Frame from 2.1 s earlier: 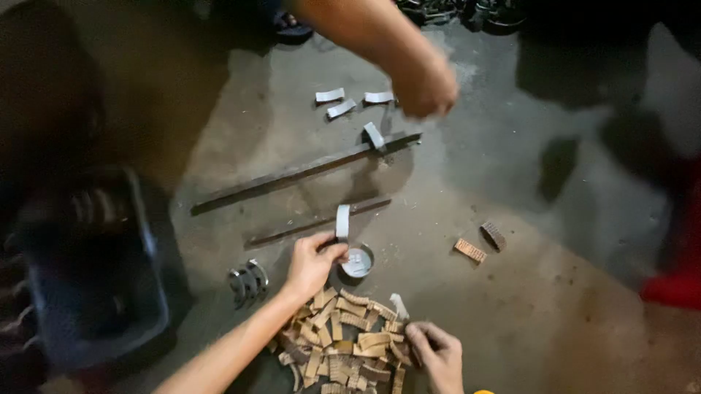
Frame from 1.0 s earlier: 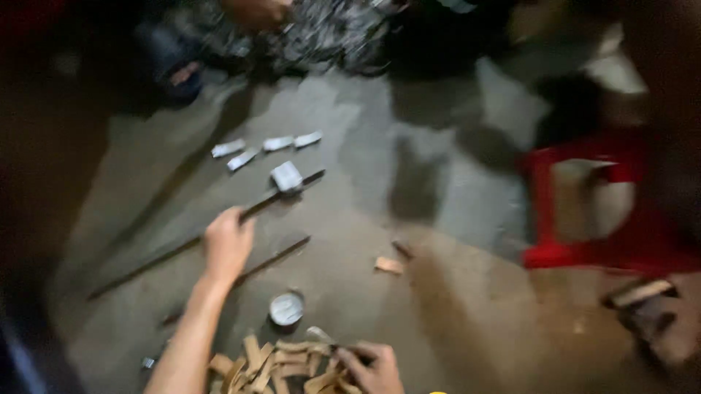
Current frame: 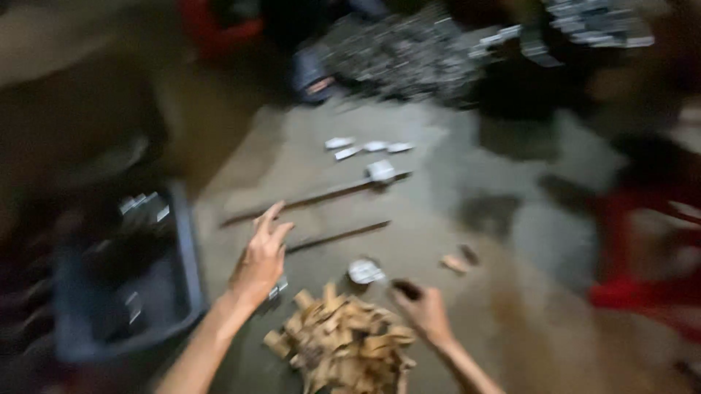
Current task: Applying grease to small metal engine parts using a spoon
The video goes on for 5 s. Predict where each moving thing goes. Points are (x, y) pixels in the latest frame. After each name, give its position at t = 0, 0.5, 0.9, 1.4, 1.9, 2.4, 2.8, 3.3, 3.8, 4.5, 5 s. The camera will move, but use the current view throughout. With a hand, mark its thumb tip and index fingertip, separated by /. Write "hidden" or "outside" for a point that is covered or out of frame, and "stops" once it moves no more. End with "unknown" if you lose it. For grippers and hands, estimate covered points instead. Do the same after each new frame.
small grease spoon: (392, 285) (396, 278) (401, 272) (376, 307) (374, 309) (371, 321) (381, 311) (391, 292) (397, 292) (403, 356) (417, 330)
curved metal shoe: (257, 279) (257, 279) (262, 281) (314, 298) (324, 305) (331, 302) (343, 312) (351, 321) (351, 278) (377, 174) (384, 184)
left hand: (279, 243)/(291, 227) (273, 309)/(265, 295) (270, 296)/(274, 287) (343, 330)/(343, 316) (348, 340)/(350, 328) (350, 342)/(350, 330) (351, 345)/(353, 333) (356, 358)/(360, 343) (344, 312)/(352, 298) (375, 198)/(370, 193) (298, 277)/(296, 267)
right hand: (394, 296)/(393, 282) (403, 294)/(405, 287) (407, 286)/(409, 276) (391, 316)/(386, 321) (383, 318)/(380, 319) (385, 330)/(385, 330) (389, 321)/(393, 330) (405, 303)/(399, 312) (405, 311)/(405, 307) (401, 364)/(399, 357) (427, 352)/(425, 340)

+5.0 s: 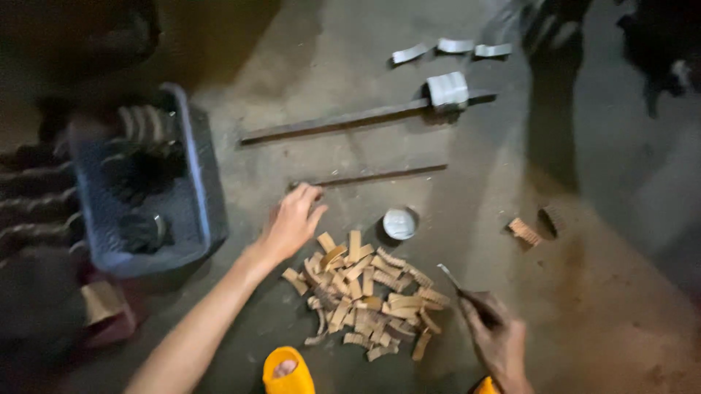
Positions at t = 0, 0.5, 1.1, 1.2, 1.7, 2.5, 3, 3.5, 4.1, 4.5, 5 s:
small grease spoon: (455, 282) (436, 288) (464, 296) (460, 295) (458, 295) (457, 293) (459, 248) (442, 249) (423, 239) (431, 256) (434, 252)
curved ribbed lining pad: (525, 232) (525, 232) (525, 232) (525, 232) (525, 232) (525, 232) (525, 232) (525, 232) (525, 232) (525, 232) (549, 226)
round grease tin: (400, 224) (400, 224) (400, 224) (400, 224) (400, 224) (400, 224) (400, 224) (425, 234) (408, 224) stops
left hand: (322, 208)/(320, 196) (338, 257)/(339, 246) (352, 309)/(346, 282) (349, 305)/(365, 294) (362, 319)/(363, 299) (383, 290)/(379, 272) (410, 246)/(399, 187) (415, 246)/(423, 204) (412, 244)/(393, 187) (451, 218)/(460, 212) (530, 229)/(528, 219)
right hand: (463, 308)/(463, 295) (442, 315)/(442, 294) (464, 324)/(475, 310) (461, 323)/(472, 306) (460, 322)/(470, 306) (464, 318)/(472, 304) (470, 262)/(473, 262) (450, 260)/(455, 262) (438, 257)/(437, 254) (422, 265)/(430, 259) (425, 273)/(428, 250)

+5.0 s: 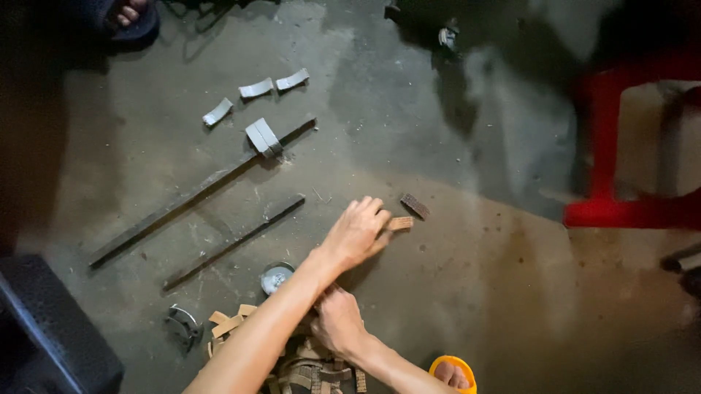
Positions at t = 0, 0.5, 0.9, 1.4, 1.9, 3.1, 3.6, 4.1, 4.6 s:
small grease spoon: (317, 290) (316, 286) (304, 282) (270, 310) (281, 303) (273, 266) (271, 306) (270, 310) (300, 294)
curved ribbed lining pad: (399, 223) (314, 241) (235, 284) (266, 281) (256, 296) (266, 312) (237, 310) (240, 317) (215, 304)
left hand: (389, 231)/(383, 222) (295, 270)/(293, 244) (240, 306)/(225, 304) (269, 312)/(253, 306) (266, 322)/(246, 319) (272, 331)/(256, 316) (251, 334)/(234, 326) (251, 331)/(230, 331) (227, 329)/(212, 320)
right hand: (318, 314)/(312, 289) (319, 294)/(313, 280) (311, 292)/(309, 283) (282, 320)/(289, 334) (291, 315)/(294, 312) (282, 295)/(281, 284) (286, 319)/(282, 320) (283, 322)/(285, 321) (313, 312)/(311, 309)

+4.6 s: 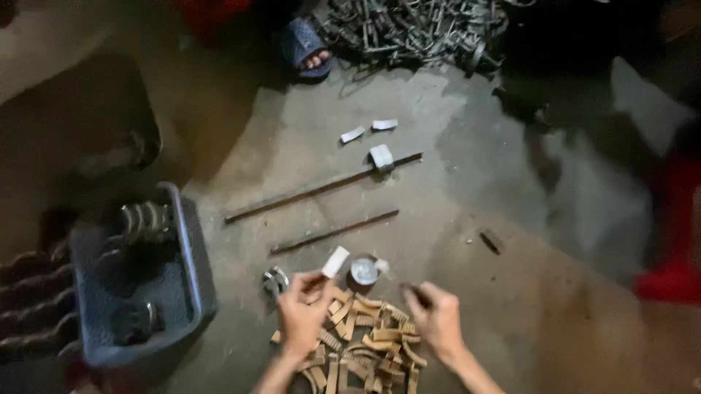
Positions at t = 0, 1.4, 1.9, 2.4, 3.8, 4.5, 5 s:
small grease spoon: (394, 277) hidden (393, 263) (363, 257) (350, 245) (372, 257) (370, 271)
curved ribbed lining pad: (335, 262) (408, 116) stops
curved ribbed lining pad: (491, 242) hidden hidden (332, 249) (357, 290) (349, 255) (350, 257)
left hand: (333, 287)/(324, 277) (490, 223)/(490, 223) (312, 248)/(317, 233) (337, 271)/(324, 262) (349, 273)/(358, 262) (353, 279)/(341, 267) (351, 279)/(340, 267)
right hand: (403, 295)/(401, 292) (377, 333)/(373, 315) (404, 275)/(404, 271) (377, 274)/(370, 273) (367, 274)/(361, 263) (383, 268)/(374, 270) (383, 281)/(382, 280)

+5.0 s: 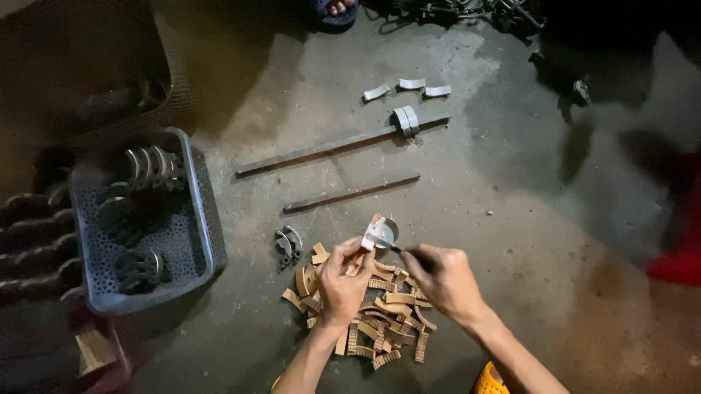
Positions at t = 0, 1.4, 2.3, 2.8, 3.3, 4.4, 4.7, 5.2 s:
small grease spoon: (391, 247) (415, 290) (407, 240) (397, 282) (400, 285) (409, 281) (415, 272) (439, 240)
curved metal shoe: (284, 245) (284, 245) (279, 253) (364, 264) (362, 266) (383, 304) (389, 302) (367, 245)
curved ribbed lining pad: (372, 232) (372, 80) stops
left hand: (372, 255)/(361, 243) (324, 90)/(322, 84) (287, 278)/(290, 268) (379, 304)/(374, 290) (376, 308)/(373, 290) (383, 328)/(387, 312) (390, 335)/(389, 315) (366, 277)/(373, 258)
right hand: (404, 259)/(402, 257) (426, 301)/(423, 304) (422, 252)/(425, 241) (415, 294)/(409, 300) (419, 301)/(419, 303) (427, 292)/(425, 301) (436, 285)/(434, 299) (443, 266)/(442, 255)

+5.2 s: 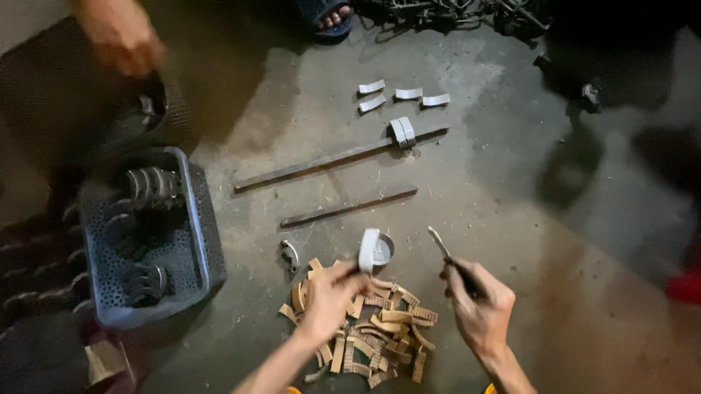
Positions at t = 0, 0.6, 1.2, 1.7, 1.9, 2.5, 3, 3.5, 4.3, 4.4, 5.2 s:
small grease spoon: (442, 246) (419, 301) (396, 278) (391, 279) (375, 298) (387, 305) (368, 309) (395, 303) (403, 310) (386, 327) (385, 332)
curved metal shoe: (368, 251) (391, 131) stops
curved metal shoe: (290, 255) (290, 255) (290, 255) (306, 258) (335, 279) (355, 294) (364, 298) (361, 301) (350, 295) (352, 297) (355, 303)
left hand: (368, 281)/(376, 262) (392, 155)/(388, 150) (312, 259)/(280, 249) (313, 277)/(320, 269) (347, 315)/(348, 300) (362, 337)/(364, 327) (364, 344)/(370, 327) (362, 343)/(367, 333) (358, 339)/(359, 324) (362, 339)/(361, 330) (363, 345)/(366, 337)
right hand: (446, 273)/(445, 262) (433, 324)/(431, 318) (409, 293)/(411, 277) (405, 294)/(406, 308) (390, 312)/(387, 315) (401, 315)/(408, 319) (388, 321)/(381, 304) (413, 317)/(416, 306) (426, 328)/(421, 320) (416, 336)/(414, 334) (407, 348)/(407, 343)

